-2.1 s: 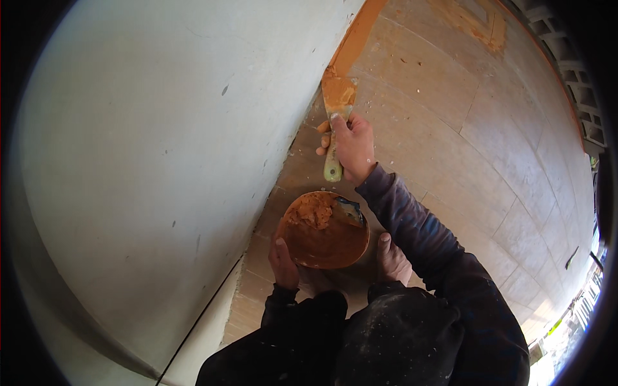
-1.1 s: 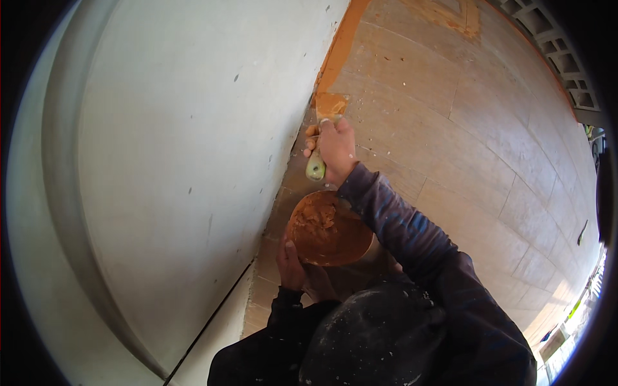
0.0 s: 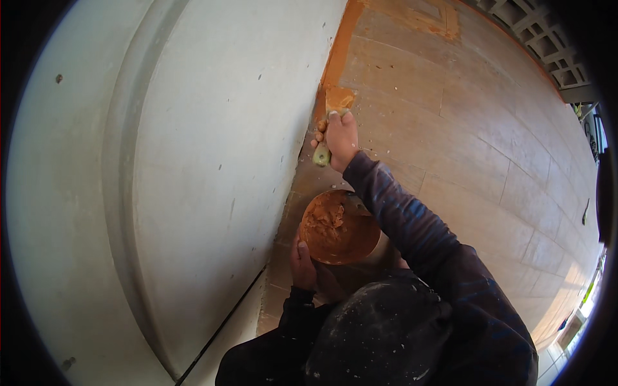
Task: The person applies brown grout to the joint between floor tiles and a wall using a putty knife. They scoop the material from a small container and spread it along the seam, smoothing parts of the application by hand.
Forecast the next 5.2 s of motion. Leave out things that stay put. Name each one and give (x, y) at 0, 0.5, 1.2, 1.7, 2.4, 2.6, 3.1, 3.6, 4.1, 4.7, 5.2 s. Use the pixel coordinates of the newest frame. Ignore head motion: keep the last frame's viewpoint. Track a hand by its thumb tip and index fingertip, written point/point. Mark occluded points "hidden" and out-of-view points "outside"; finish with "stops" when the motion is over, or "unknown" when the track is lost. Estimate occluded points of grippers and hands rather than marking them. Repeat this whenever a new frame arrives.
putty knife with pale green handle: (333, 121) (321, 132) (327, 114) (331, 123) (335, 118) (331, 88) (337, 120) (327, 117) (334, 84) (343, 90) (321, 115)
right hand: (329, 116)/(327, 118) (319, 124)/(317, 131) (322, 108)/(317, 107) (332, 114)/(324, 119) (330, 109)/(323, 112) (332, 77)/(323, 78) (331, 114)/(324, 116) (329, 106)/(321, 114) (337, 72)/(330, 78) (345, 78)/(336, 89) (327, 96)/(322, 109)

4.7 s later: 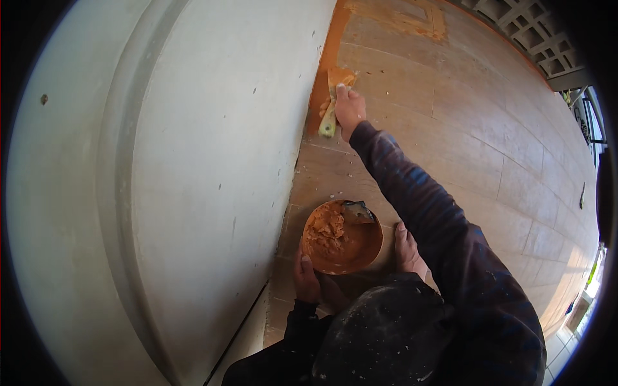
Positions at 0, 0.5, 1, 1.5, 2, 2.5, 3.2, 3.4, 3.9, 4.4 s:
putty knife with pale green handle: (335, 98) (314, 125) (328, 90) (320, 155) (322, 161) (345, 51) (319, 175) (330, 154) (312, 139) (330, 128)
right hand: (337, 87)/(328, 98) (320, 106)/(315, 119) (330, 76)/(324, 84) (320, 144)/(313, 158) (319, 144)/(316, 156) (340, 43)/(338, 47) (318, 161)/(316, 171) (330, 140)/(320, 152) (316, 128)/(309, 143) (332, 116)/(323, 129)

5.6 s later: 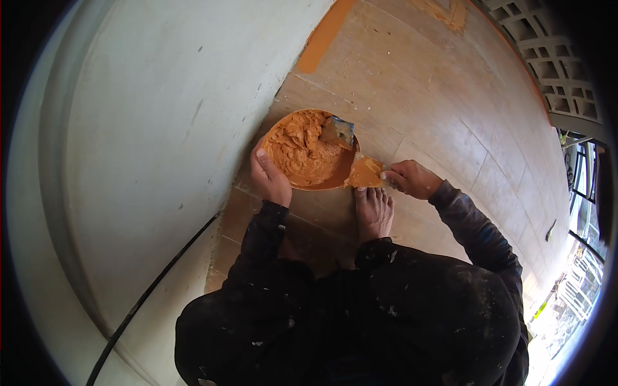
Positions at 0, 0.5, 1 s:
putty knife with pale green handle: (382, 176) (378, 187) (389, 141)
round container of brown grout: (309, 150) (315, 142) (313, 129)
left hand: (259, 150)/(268, 137) (273, 151)/(269, 130) (272, 133)/(269, 115)
right hand: (386, 173)/(397, 183) (391, 197)/(383, 180) (403, 152)/(390, 129)

